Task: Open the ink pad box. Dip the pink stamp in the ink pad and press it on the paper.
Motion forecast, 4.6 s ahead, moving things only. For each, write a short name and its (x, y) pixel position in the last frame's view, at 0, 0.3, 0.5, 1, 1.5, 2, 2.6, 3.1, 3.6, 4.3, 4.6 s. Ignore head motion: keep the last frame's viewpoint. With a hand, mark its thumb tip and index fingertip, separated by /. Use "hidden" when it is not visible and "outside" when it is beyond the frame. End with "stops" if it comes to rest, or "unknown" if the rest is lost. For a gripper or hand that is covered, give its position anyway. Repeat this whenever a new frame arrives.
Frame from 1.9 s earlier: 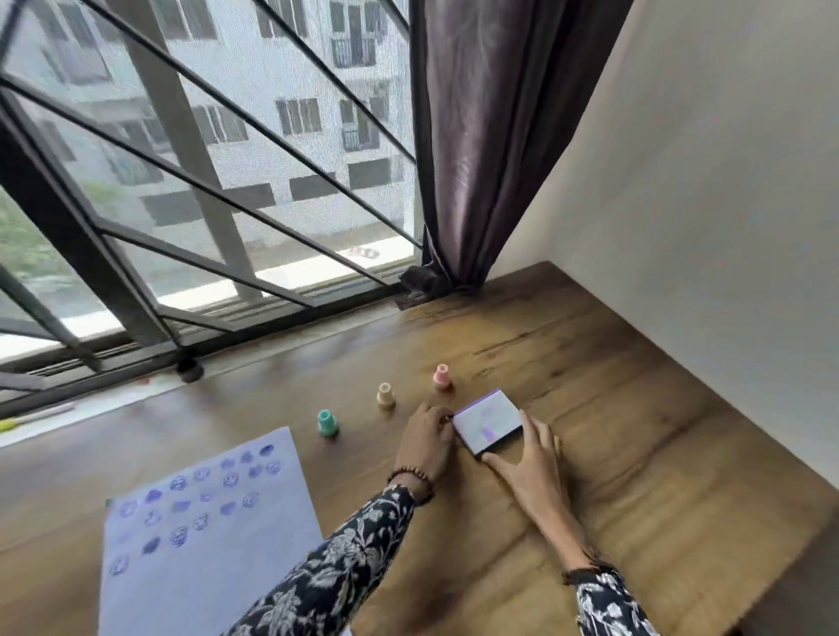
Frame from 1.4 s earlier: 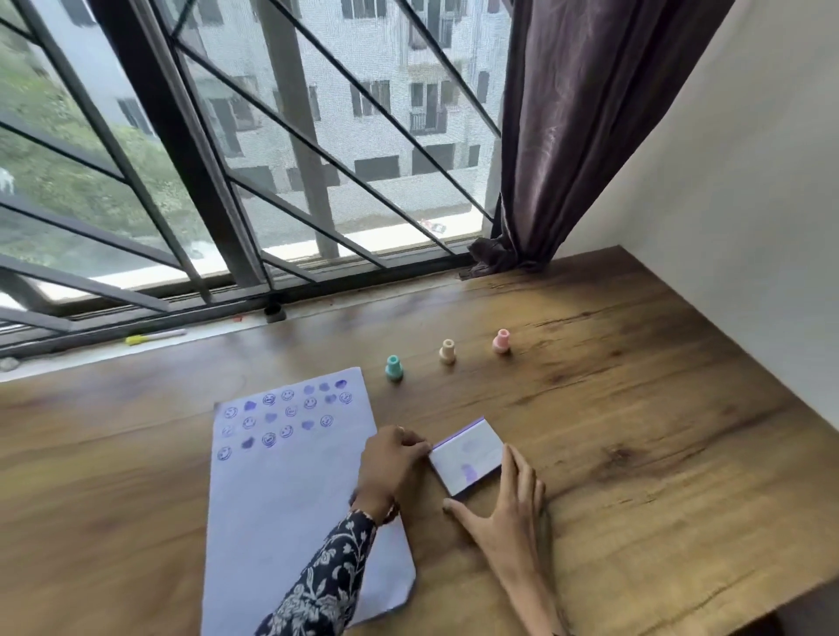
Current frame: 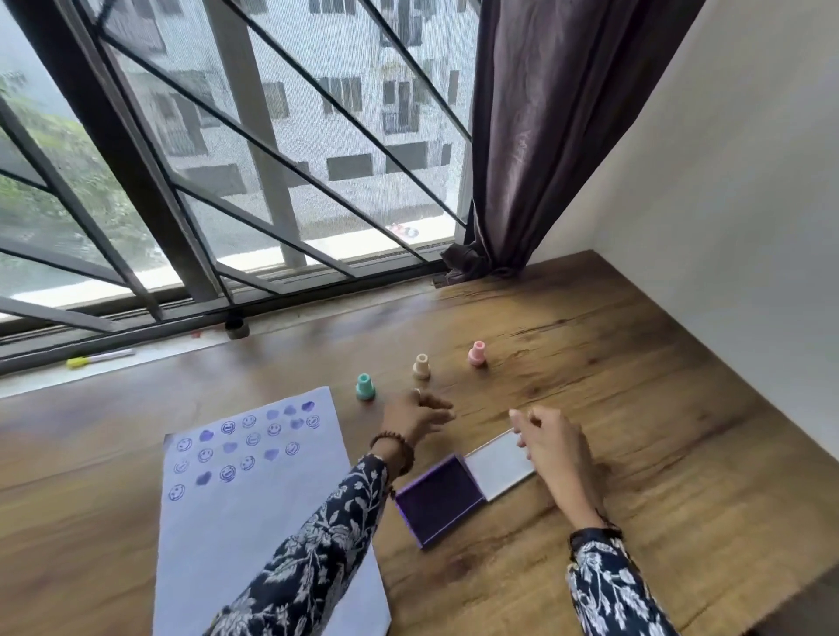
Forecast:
pink stamp: (477, 353) (476, 351) (474, 360) (461, 429) (482, 454) (467, 477) (444, 498) (328, 478) (301, 435) (291, 441) (304, 430)
yellow smiley stamp cap: hidden hidden hidden (451, 429) (393, 462) stops
left hand: (448, 418)/(447, 411) (471, 381)/(471, 373) (467, 375)/(475, 372) (453, 431)/(457, 426) (401, 463)/(397, 445) (429, 539)/(402, 475) (429, 540)/(404, 472) (188, 575)/(183, 500) (173, 575)/(159, 486) (171, 577)/(152, 487) (160, 569)/(139, 479)
right hand: (512, 410)/(517, 439) (480, 344)/(482, 336) (474, 355)/(476, 352) (472, 416)/(461, 422) (497, 443)/(482, 451) (464, 472)/(462, 472) (438, 488)/(441, 485) (328, 477)/(329, 471) (310, 437)/(311, 440) (308, 434)/(314, 436) (315, 428)/(310, 430)

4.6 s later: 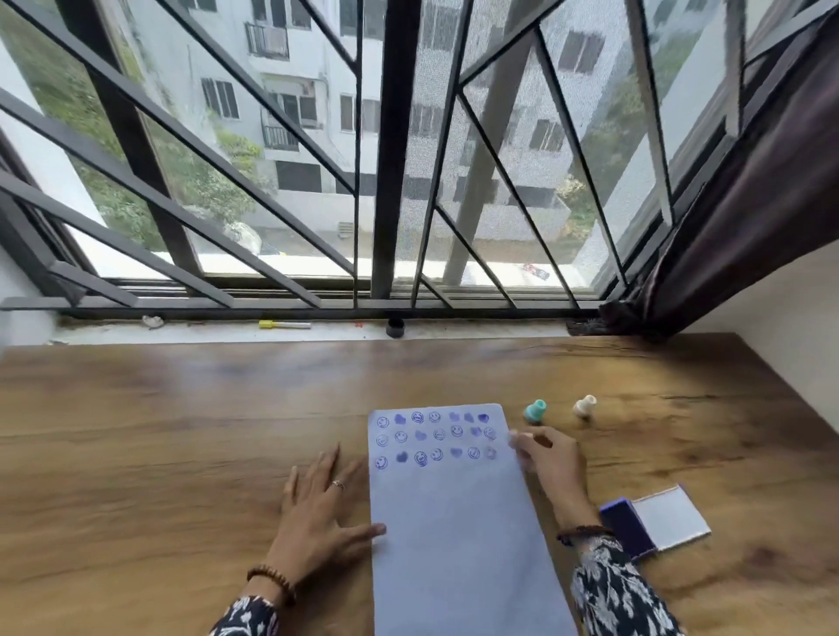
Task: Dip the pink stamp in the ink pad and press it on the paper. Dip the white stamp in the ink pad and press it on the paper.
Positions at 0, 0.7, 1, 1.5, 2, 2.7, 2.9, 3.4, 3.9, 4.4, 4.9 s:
pink stamp: (518, 439) (634, 503) (631, 500) (631, 489) (632, 471) (645, 404) (636, 398) stops
white stamp: (585, 407) (585, 407) (585, 407) (585, 407) (585, 407) (585, 407) (585, 407) (585, 407) (606, 442) (637, 494) (654, 534)
yellow smiley stamp cap: (564, 491) (566, 491) (600, 481) (613, 483) (625, 470) hidden hidden hidden hidden hidden hidden
stamp cap with orange heart: hidden hidden hidden hidden hidden hidden hidden hidden (595, 441) (579, 477) (571, 496)
left hand: (391, 526)/(362, 443) (567, 497)/(558, 474) (605, 483)/(607, 484) (606, 476)/(622, 479) (613, 474)/(621, 460) (640, 417)/(644, 405) (636, 422)/(653, 411) (584, 427)/(575, 400) (602, 448)/(608, 441) (588, 484)/(585, 470) (592, 534)/(561, 475)
right hand: (512, 439)/(510, 439) (633, 504)/(626, 501) (630, 505)/(629, 497) (624, 497)/(637, 485) (656, 468)/(642, 464) (641, 413)/(640, 402) (634, 408)/(634, 396) (587, 424)/(592, 393) (610, 443)/(607, 436) (656, 482)/(639, 495) (669, 535)/(665, 525)

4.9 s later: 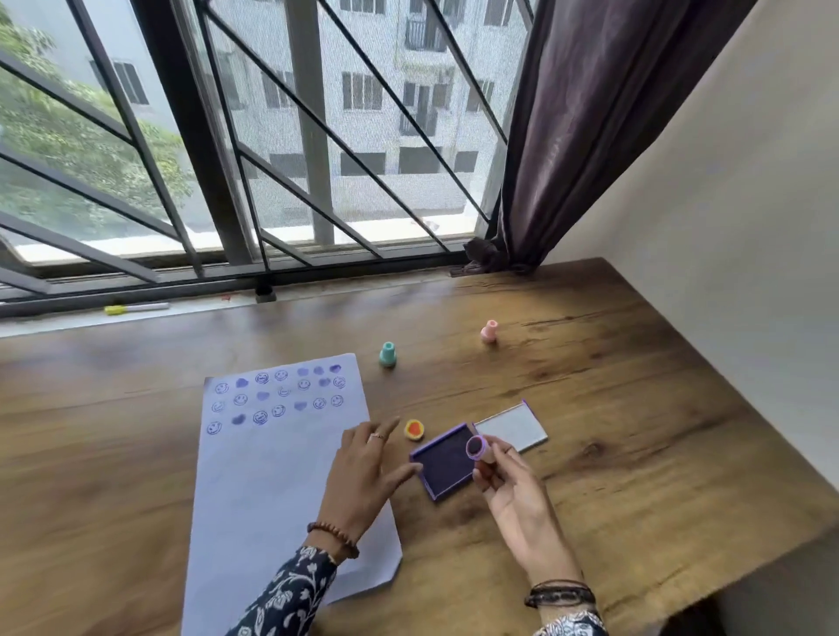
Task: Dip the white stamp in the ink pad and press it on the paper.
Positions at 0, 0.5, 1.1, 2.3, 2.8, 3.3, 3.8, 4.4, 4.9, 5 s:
white stamp: (480, 449) (468, 441) (439, 468) (353, 389) (353, 390) (415, 384) (460, 410) (431, 412) (408, 413) (408, 411)
stamp cap with orange heart: (414, 429) (414, 429) (414, 429) (414, 429) (414, 429) (414, 429) (415, 418) (417, 414) (400, 416) (400, 415)
left hand: (420, 459)/(397, 410) (439, 490)/(417, 438) (441, 490)/(420, 437) (289, 501)/(250, 423) (285, 499)/(243, 425) (301, 472)/(279, 412) (418, 420)/(420, 417) (412, 412)/(423, 405) (397, 415)/(405, 407) (397, 415)/(404, 406)
right hand: (491, 447)/(481, 437) (459, 443)/(460, 436) (443, 455)/(436, 462) (358, 383)/(359, 389) (356, 386)/(362, 392) (412, 381)/(409, 382) (464, 408)/(455, 409) (429, 413)/(422, 401) (411, 408)/(404, 406) (411, 405)/(402, 400)

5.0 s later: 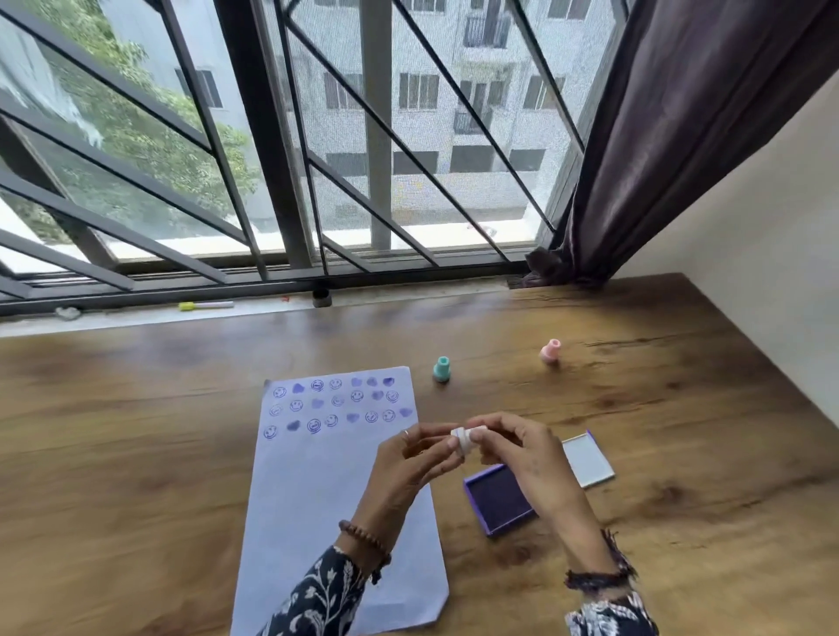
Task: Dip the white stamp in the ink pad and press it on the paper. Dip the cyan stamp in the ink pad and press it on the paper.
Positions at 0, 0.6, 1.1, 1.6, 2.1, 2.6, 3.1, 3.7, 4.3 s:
white stamp: (467, 438) (501, 374) (502, 366) stops
cyan stamp: (442, 368) (442, 368) (442, 368) (448, 371) (473, 411) (518, 469) (569, 440) (514, 469) (395, 463)
yellow-green stamp cap: hidden hidden hidden hidden (464, 410) (444, 462) stops
left hand: (455, 441)/(462, 431) (501, 385)/(495, 375) (472, 404)/(473, 407) (434, 376)/(447, 371) (462, 411)/(465, 404) (451, 466)/(456, 436) (488, 527)/(475, 462) (492, 525)/(476, 465) (329, 492)/(315, 442)
right hand: (470, 432)/(462, 426) (499, 389)/(501, 372) (495, 396)/(513, 381) (453, 385)/(452, 368) (488, 407)/(475, 423) (527, 463)/(514, 458) (560, 443)/(560, 425) (527, 462)/(516, 455) (380, 466)/(388, 457)

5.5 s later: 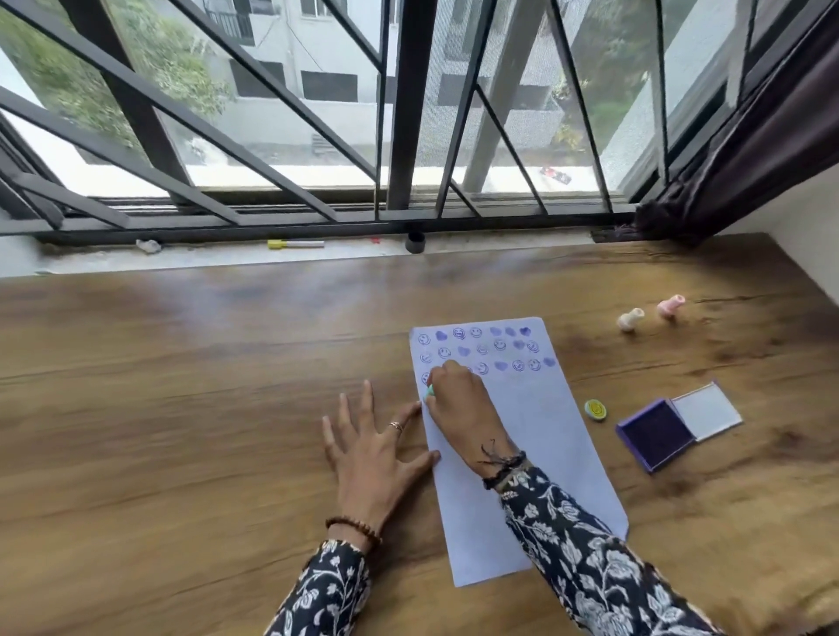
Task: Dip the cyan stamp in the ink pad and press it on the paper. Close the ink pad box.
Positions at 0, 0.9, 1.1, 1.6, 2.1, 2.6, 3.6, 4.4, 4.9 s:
white ink pad lid: (705, 412) (705, 412) (705, 412) (705, 412) (705, 412) (705, 412) (712, 402) (707, 409) (657, 439)
cyan stamp: (431, 391) (662, 403) (688, 401) (704, 409) (686, 398) (638, 354) (582, 325) stops
yellow-green stamp cap: (595, 409) (595, 409) (589, 410) (627, 392) (645, 393) (609, 362) hidden hidden hidden
left hand: (436, 448)/(417, 398) (536, 420)/(529, 393) (606, 413)/(602, 393) (648, 398)/(654, 398) (675, 397)/(671, 388) (631, 371)/(630, 357) (642, 425)/(612, 386) (655, 466)/(614, 409) (612, 451)/(604, 409)
right hand: (435, 385)/(433, 378) (662, 401)/(664, 399) (683, 401)/(693, 401) (687, 414)/(695, 403) (678, 400)/(680, 389) (634, 373)/(636, 356) (687, 393)/(687, 392) (743, 418)/(758, 411) (661, 471)/(669, 452)

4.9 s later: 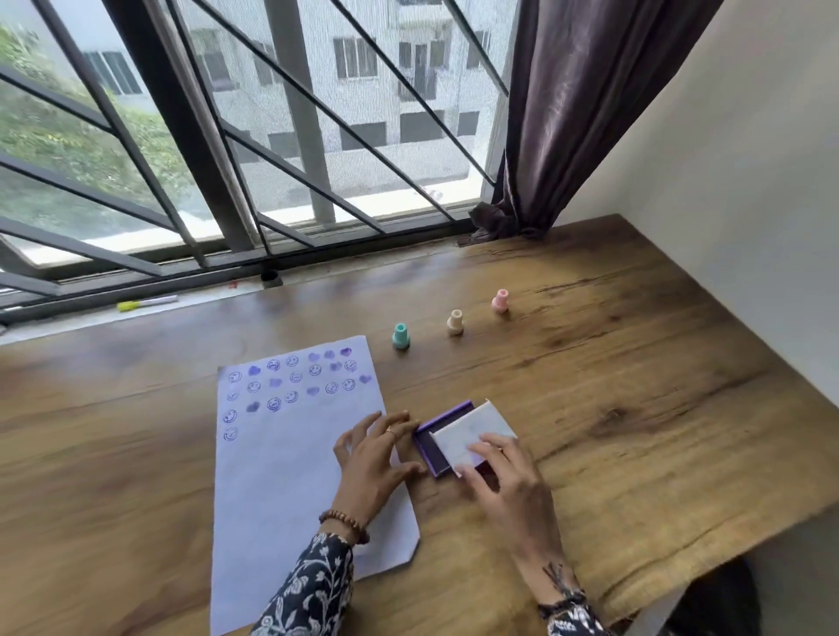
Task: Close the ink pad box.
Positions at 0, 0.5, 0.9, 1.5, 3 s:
purple ink pad: (448, 439) (455, 447) (462, 445) (464, 445) (544, 352)
white ink pad lid: (475, 438) (466, 452) (472, 455) (475, 453) (542, 351)
left hand: (423, 459)/(417, 417) (407, 432)/(417, 428) (408, 432)/(426, 424) (406, 433)/(429, 424) (536, 364)/(528, 355)
right hand: (460, 472)/(469, 451) (445, 483)/(480, 438) (446, 488)/(484, 444) (450, 484)/(484, 440) (573, 350)/(572, 344)

